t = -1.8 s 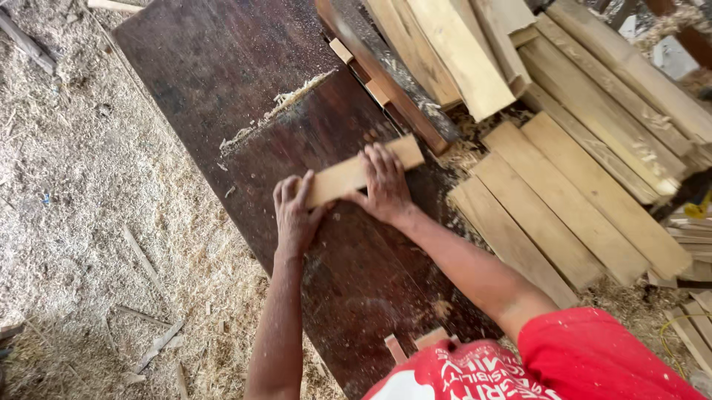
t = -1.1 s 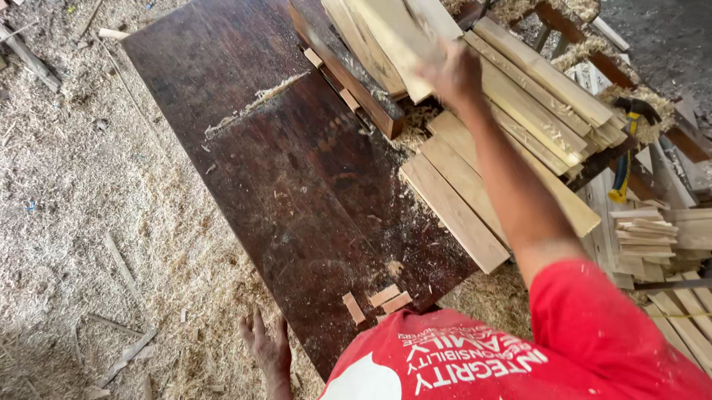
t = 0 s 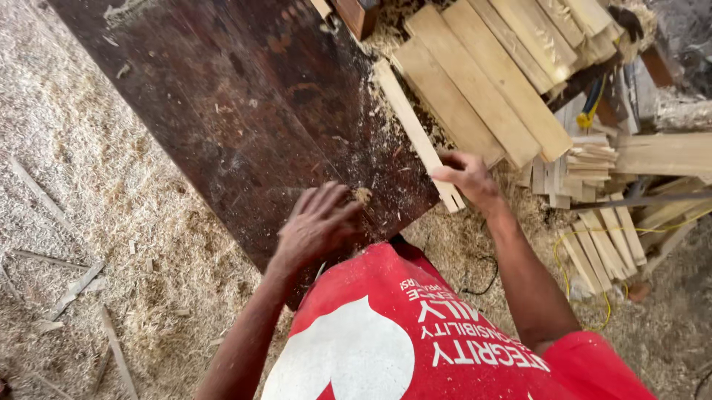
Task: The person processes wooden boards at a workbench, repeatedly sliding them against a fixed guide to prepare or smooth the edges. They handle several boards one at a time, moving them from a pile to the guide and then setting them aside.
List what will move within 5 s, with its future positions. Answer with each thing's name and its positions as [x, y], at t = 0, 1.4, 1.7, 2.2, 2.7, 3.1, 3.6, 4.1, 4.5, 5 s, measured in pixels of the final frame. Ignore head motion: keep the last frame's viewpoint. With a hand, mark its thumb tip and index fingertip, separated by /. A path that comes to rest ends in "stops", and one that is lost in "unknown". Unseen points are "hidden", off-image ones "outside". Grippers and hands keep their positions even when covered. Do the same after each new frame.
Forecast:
pale wooden board: [418, 136] [308, 169] [331, 168] [282, 135] [287, 144] [285, 143] [272, 121] [274, 72] [271, 60] [272, 56]
left hand: [355, 240]/[359, 201] [314, 211]/[289, 172] [310, 213]/[298, 183] [269, 212]/[224, 189] [289, 204]/[247, 181] [288, 203]/[246, 180] [247, 172]/[219, 143] [251, 104]/[215, 78] [247, 93]/[211, 69] [248, 87]/[212, 62]
right hand: [435, 174]/[433, 156] [302, 167]/[284, 141] [316, 167]/[311, 143] [317, 166]/[318, 145] [324, 35]/[331, 26] [330, 28]/[329, 24] [274, 144]/[276, 95] [265, 95]/[277, 42] [262, 84]/[272, 31] [261, 78]/[272, 28]

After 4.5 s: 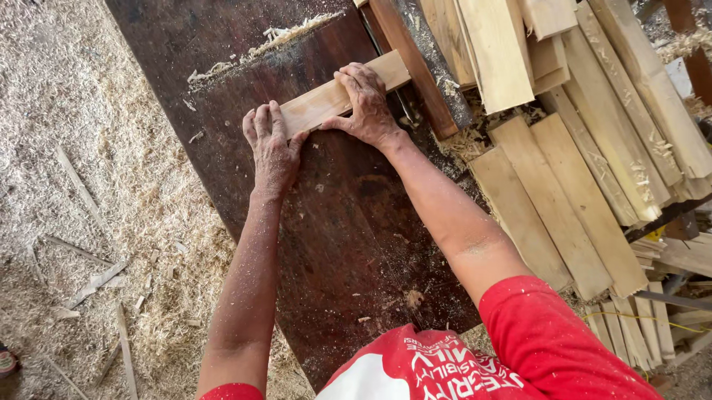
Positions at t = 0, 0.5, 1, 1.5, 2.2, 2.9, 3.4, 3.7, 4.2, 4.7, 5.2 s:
pale wooden board: [332, 98] [335, 90] [331, 77] [323, 60] [323, 219] [349, 166] [350, 116] [348, 102] [341, 77] [332, 69] [383, 167]
left hand: [304, 132]/[271, 104] [305, 126]/[272, 96] [302, 115]/[271, 85] [295, 102]/[263, 74] [306, 203]/[266, 184] [308, 193]/[289, 161] [315, 144]/[283, 117] [314, 132]/[281, 105] [308, 114]/[275, 88] [302, 105]/[274, 77] [337, 185]/[315, 145]
right hand: [320, 127]/[339, 72] [320, 120]/[340, 66] [317, 109]/[336, 56] [311, 94]/[330, 39] [343, 208]/[359, 169] [326, 184]/[334, 132] [327, 142]/[335, 95] [326, 131]/[332, 86] [317, 114]/[324, 66] [311, 103]/[320, 59] [351, 180]/[371, 137]

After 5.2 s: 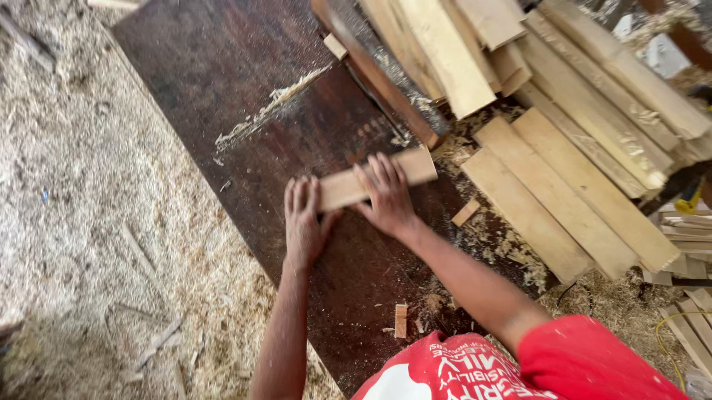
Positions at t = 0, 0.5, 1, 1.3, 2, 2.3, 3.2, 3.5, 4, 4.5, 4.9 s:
pale wooden board: [365, 182] [434, 205] outside [480, 2] [485, 48] [488, 66] stops
pale wooden board: [526, 216] [526, 216] [526, 216] [526, 216] [471, 248] [424, 248] [348, 201] [345, 167] [336, 141] [332, 125] [327, 116]
left hand: [337, 212]/[312, 180] [328, 265]/[295, 245] [316, 253]/[290, 239] [315, 262]/[294, 249] [320, 256]/[300, 240] [383, 272]/[362, 246] [341, 225]/[307, 199] [328, 199]/[299, 179] [320, 176]/[292, 157] [314, 160]/[287, 141] [309, 151]/[283, 133]
right hand: [350, 206]/[357, 165] [448, 244]/[474, 216] [461, 20]/outside [528, 174]/[535, 192] [519, 292]/[499, 258] [481, 282]/[456, 252] [340, 228]/[348, 180] [337, 190]/[338, 152] [328, 167]/[331, 131] [322, 152]/[325, 116] [318, 144]/[321, 108]

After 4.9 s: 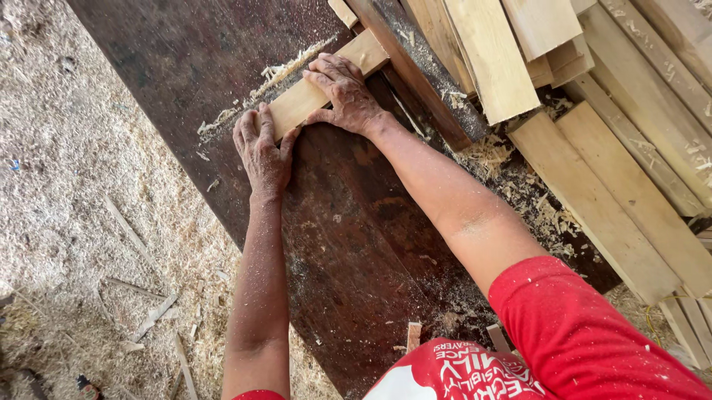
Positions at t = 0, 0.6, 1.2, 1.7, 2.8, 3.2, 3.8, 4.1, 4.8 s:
pale wooden board: [315, 88] [352, 162] [351, 249] [350, 165] [334, 114] [329, 101] [324, 87] [381, 189] outside
left hand: [295, 130]/[261, 107] [308, 183]/[263, 161] [368, 251]/[333, 213] [324, 202]/[288, 183] [311, 156]/[274, 136] [307, 143]/[270, 122] [302, 125]/[266, 102] [339, 215]/[318, 182] [321, 237]/[291, 222]
right hand: [305, 123]/[308, 72] [340, 190]/[359, 141] [374, 236]/[358, 216] [346, 190]/[360, 133] [330, 142]/[339, 85] [324, 131]/[335, 71] [318, 114]/[335, 51] [376, 227]/[402, 177] [518, 42]/[569, 3]

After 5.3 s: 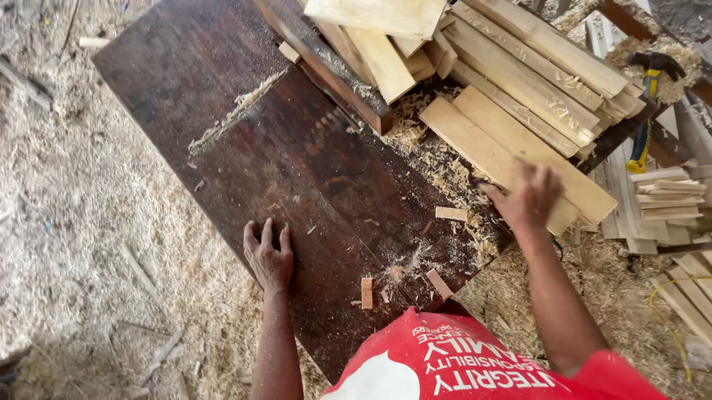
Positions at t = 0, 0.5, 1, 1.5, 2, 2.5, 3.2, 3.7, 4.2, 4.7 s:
pale wooden board: [497, 162] [497, 162] [497, 162] [497, 162] [497, 162] [466, 180] [332, 232] [334, 223] [314, 213] [317, 207]
small wood offcut: [451, 213] [451, 213] [451, 213] [432, 200] hidden hidden hidden hidden hidden hidden
left hand: [285, 230]/[268, 219] [282, 226]/[266, 217] [302, 227]/[283, 213] [475, 278]/[473, 216] [203, 314]/[187, 320] [282, 398]/outside [241, 291]/[216, 286] [306, 254]/[282, 227] [280, 234]/[271, 223] [280, 230]/[270, 223]
right hand: [484, 187]/[516, 163] [508, 206]/[530, 188] [513, 211]/[542, 188] [497, 205]/[520, 176] [515, 200]/[535, 189] [477, 219]/[509, 188] [365, 247]/[365, 224] [331, 236]/[334, 208] [309, 219]/[319, 208] [306, 220]/[314, 204]

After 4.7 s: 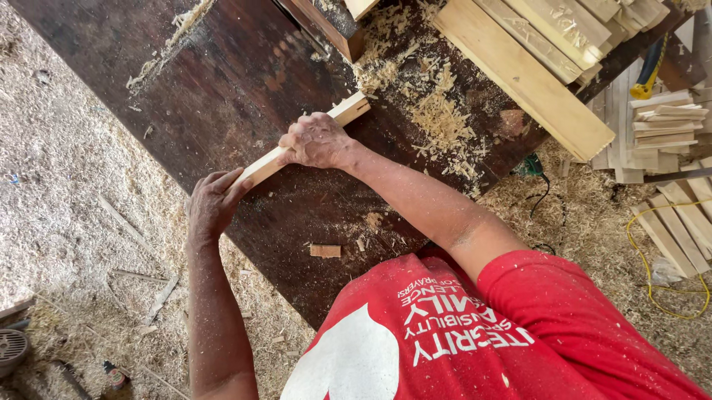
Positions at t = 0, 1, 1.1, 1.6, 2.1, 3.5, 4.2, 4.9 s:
pale wooden board: [287, 151] [296, 182] [298, 182] [292, 178] [263, 119] [234, 26] [240, 38] [279, 222]
small wood offcut: hidden hidden hidden hidden hidden hidden [349, 29] [342, 52]
left hand: [251, 179]/[240, 170] [280, 225]/[258, 216] [283, 228]/[260, 220] [292, 221]/[248, 207] [269, 161]/[227, 145] [247, 101]/[208, 93] [237, 95]/[196, 72] [335, 238]/[281, 226]
right hand: [279, 165]/[288, 146] [311, 191]/[309, 170] [313, 191]/[313, 174] [317, 193]/[302, 157] [291, 140]/[287, 88] [263, 87]/[262, 38] [261, 82]/[264, 25] [339, 107]/[341, 66]

